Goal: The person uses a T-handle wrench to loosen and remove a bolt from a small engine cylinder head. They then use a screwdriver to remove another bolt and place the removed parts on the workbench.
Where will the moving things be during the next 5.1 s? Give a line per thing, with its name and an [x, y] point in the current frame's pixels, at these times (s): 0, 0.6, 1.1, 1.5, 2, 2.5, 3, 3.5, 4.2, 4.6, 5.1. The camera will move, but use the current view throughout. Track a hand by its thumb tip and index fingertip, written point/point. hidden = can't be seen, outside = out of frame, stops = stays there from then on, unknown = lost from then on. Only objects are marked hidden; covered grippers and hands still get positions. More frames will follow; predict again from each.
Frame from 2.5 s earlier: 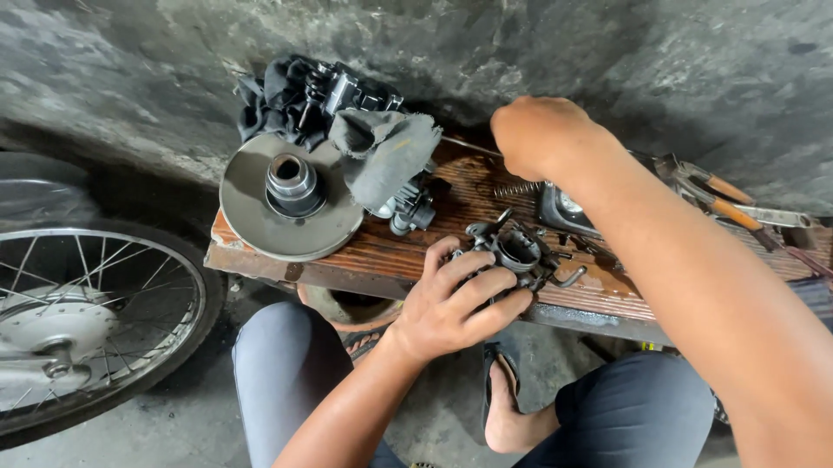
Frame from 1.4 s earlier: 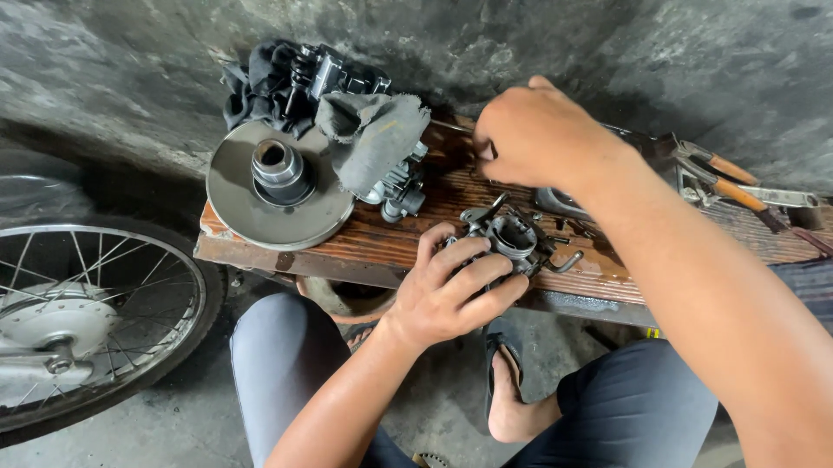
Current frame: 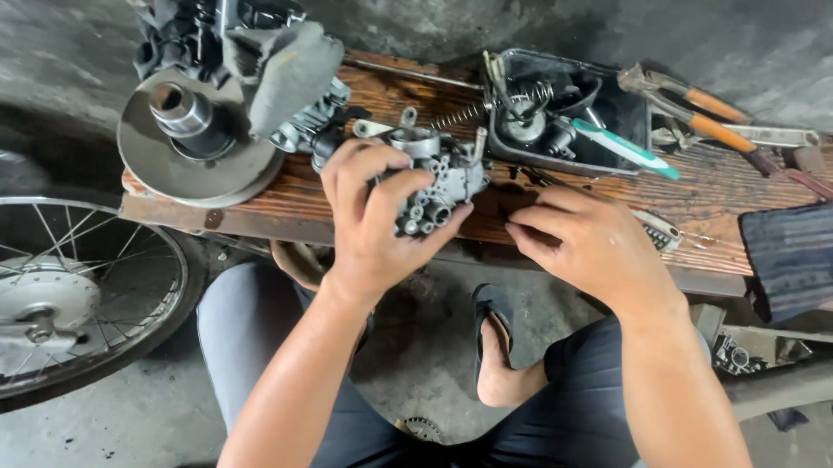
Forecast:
grey metal carburetor body: [427, 179] [425, 173] [431, 179] [433, 179] [434, 179] [414, 176] [410, 184] [418, 188] [417, 191] [433, 191] [440, 184]
screwdriver with stars-and-stripes handle: [648, 227] [648, 227] [648, 227] [648, 227] [648, 227] [648, 227] [648, 227] [648, 227] [648, 227] [648, 227] [662, 265]
left hand: [469, 196]/[425, 181] [463, 188]/[420, 172] [450, 189]/[432, 181] [468, 201]/[431, 184] [464, 195]/[431, 185] [447, 186]/[411, 173] [442, 191]/[409, 180] [446, 211]/[416, 190] [447, 205]/[426, 180] [459, 199]/[436, 182] [457, 200]/[432, 179]
right hand: [516, 225]/[518, 227] [505, 211]/[509, 208] [465, 218]/[473, 214] [463, 224]/[471, 220] [471, 216]/[476, 213] [496, 165]/[494, 161] [472, 22]/[477, 23] [456, 91]/[459, 105] [530, 35]/[528, 26] [695, 193]/[691, 185] [606, 225]/[633, 206]

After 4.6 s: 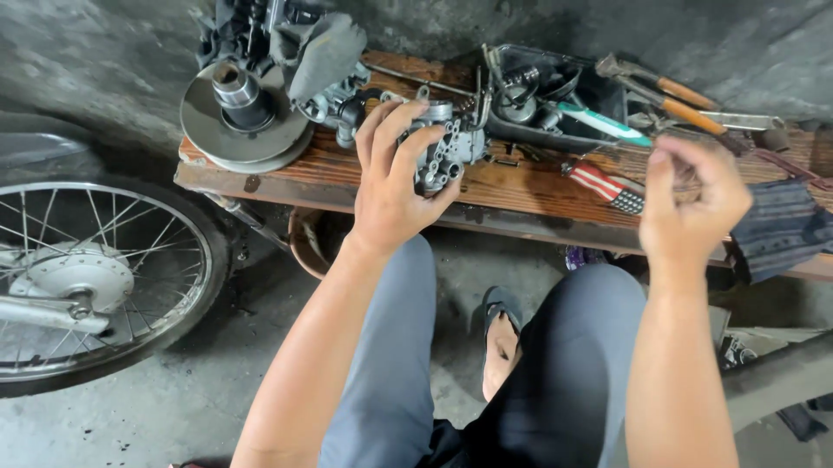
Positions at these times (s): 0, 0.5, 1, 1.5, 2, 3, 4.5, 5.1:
grey metal carburetor body: [439, 147] [444, 139] [438, 138] [454, 151] [462, 162] [457, 160] [451, 149] [459, 152]
screwdriver with stars-and-stripes handle: [599, 183] [600, 180] [613, 172] [677, 154] [652, 158] [648, 162] [641, 164] [626, 176]
left hand: [460, 159]/[440, 134] [459, 157]/[437, 129] [457, 156]/[429, 132] [476, 176]/[443, 164] [475, 200]/[430, 97] [434, 187]/[468, 175] [463, 199]/[428, 132] [472, 185]/[410, 107]
right hand: [661, 148]/[657, 142] [591, 189]/[613, 170] [604, 184]/[626, 162] [680, 171]/[673, 162] [655, 173]/[659, 167] [654, 177]/[658, 170] [646, 176]/[653, 171] [631, 183]/[642, 172]

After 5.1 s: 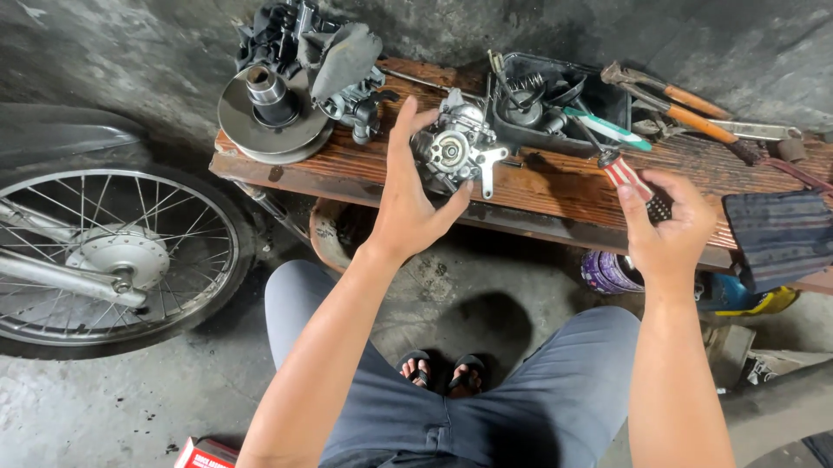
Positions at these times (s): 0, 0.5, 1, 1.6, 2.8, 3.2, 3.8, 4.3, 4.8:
grey metal carburetor body: [456, 146] [464, 148] [457, 129] [457, 128] [458, 127] [466, 131] stops
screwdriver with stars-and-stripes handle: [625, 178] [617, 186] [561, 194] [556, 196] [554, 183] [548, 191] [553, 201] [560, 197] [553, 197]
left hand: [468, 178]/[411, 104] [475, 174]/[461, 116] [470, 156]/[469, 106] [472, 157]/[473, 103] [471, 154]/[471, 108] [473, 164]/[487, 119] [475, 159]/[488, 121] stops
right hand: [628, 185]/[641, 174] [616, 189]/[631, 179] [562, 202]/[574, 185] [557, 205]/[572, 187] [553, 186]/[562, 177] [551, 200]/[549, 183] [556, 203]/[559, 231] [561, 211]/[554, 191] [551, 204]/[554, 181]

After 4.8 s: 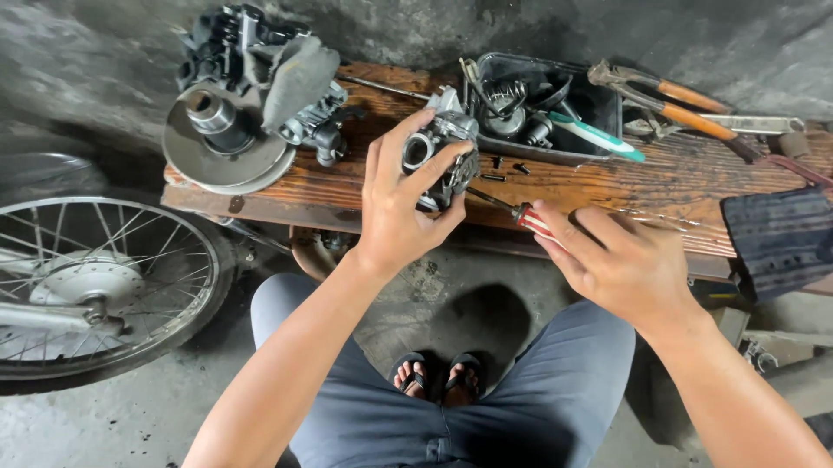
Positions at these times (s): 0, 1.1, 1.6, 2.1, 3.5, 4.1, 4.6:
grey metal carburetor body: [440, 151] [436, 154] [439, 144] [433, 137] stops
screwdriver with stars-and-stripes handle: [539, 222] [554, 211] [550, 210] [550, 199] stops
left hand: [455, 184]/[467, 146] [452, 183]/[464, 142] [455, 174]/[465, 136] [453, 173]/[461, 127] [440, 172]/[458, 126] stops
right hand: [537, 228]/[539, 206] [575, 229]/[591, 188] [573, 212]/[567, 186] [565, 221]/[565, 187] [596, 189]/[584, 167] [557, 209]/[593, 161] [576, 198]/[607, 154]

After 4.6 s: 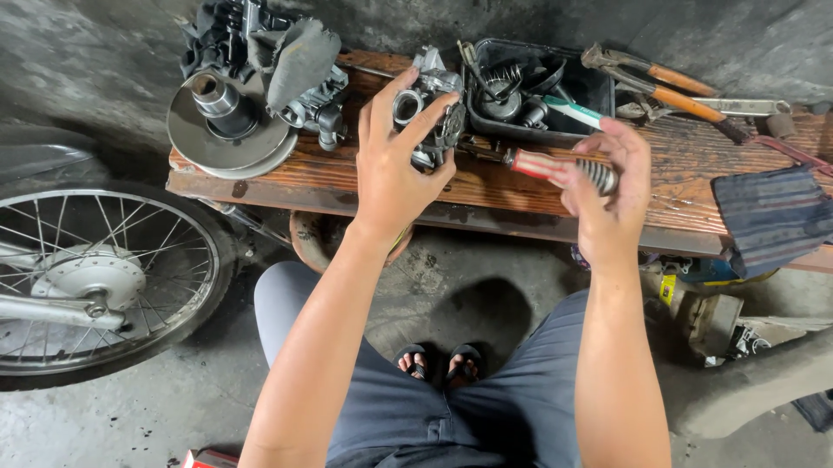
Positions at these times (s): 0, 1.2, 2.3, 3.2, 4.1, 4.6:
screwdriver with stars-and-stripes handle: [541, 166] [546, 158] [542, 168] [586, 187] [576, 181] [576, 181]
right hand: [570, 168]/[599, 125] [576, 173]/[589, 133] [563, 183]/[588, 135] [605, 186]/[613, 176] [527, 171]/[532, 164] [459, 146]/[459, 150]

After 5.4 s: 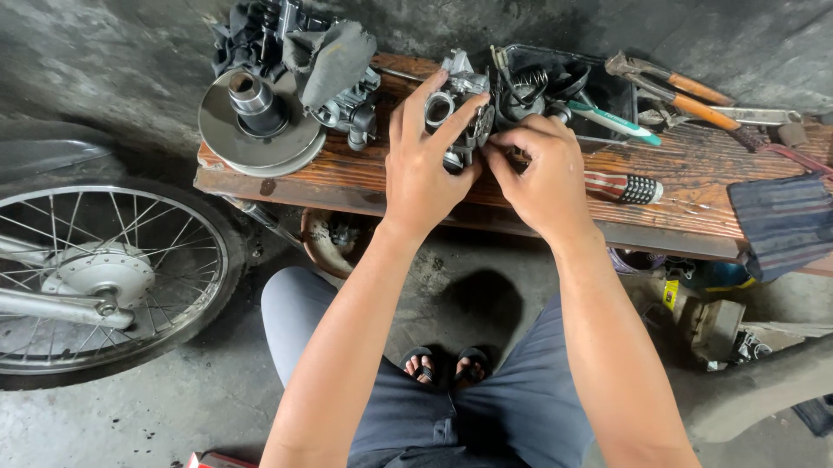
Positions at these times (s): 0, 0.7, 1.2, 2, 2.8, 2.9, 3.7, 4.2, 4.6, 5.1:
screwdriver with stars-and-stripes handle: [604, 185] [604, 185] [604, 185] [604, 185] [604, 185] [604, 185] [604, 185] [598, 182] [576, 186] [591, 176]
left hand: [462, 151]/[484, 98] [459, 152]/[482, 97] [458, 152]/[480, 97] [460, 153]/[479, 99] [461, 154]/[479, 99] [461, 153]/[478, 99] [469, 145]/[473, 91] [472, 149]/[458, 91] [478, 151]/[458, 84] [462, 144]/[421, 94]
right hand: [488, 148]/[488, 145] [487, 150]/[490, 143] [487, 147]/[489, 143] [489, 146]/[486, 140] [491, 149]/[486, 142] [495, 147]/[489, 141] [565, 147]/[566, 142] [597, 198]/[610, 174] [581, 199]/[593, 176] [601, 190]/[606, 168]

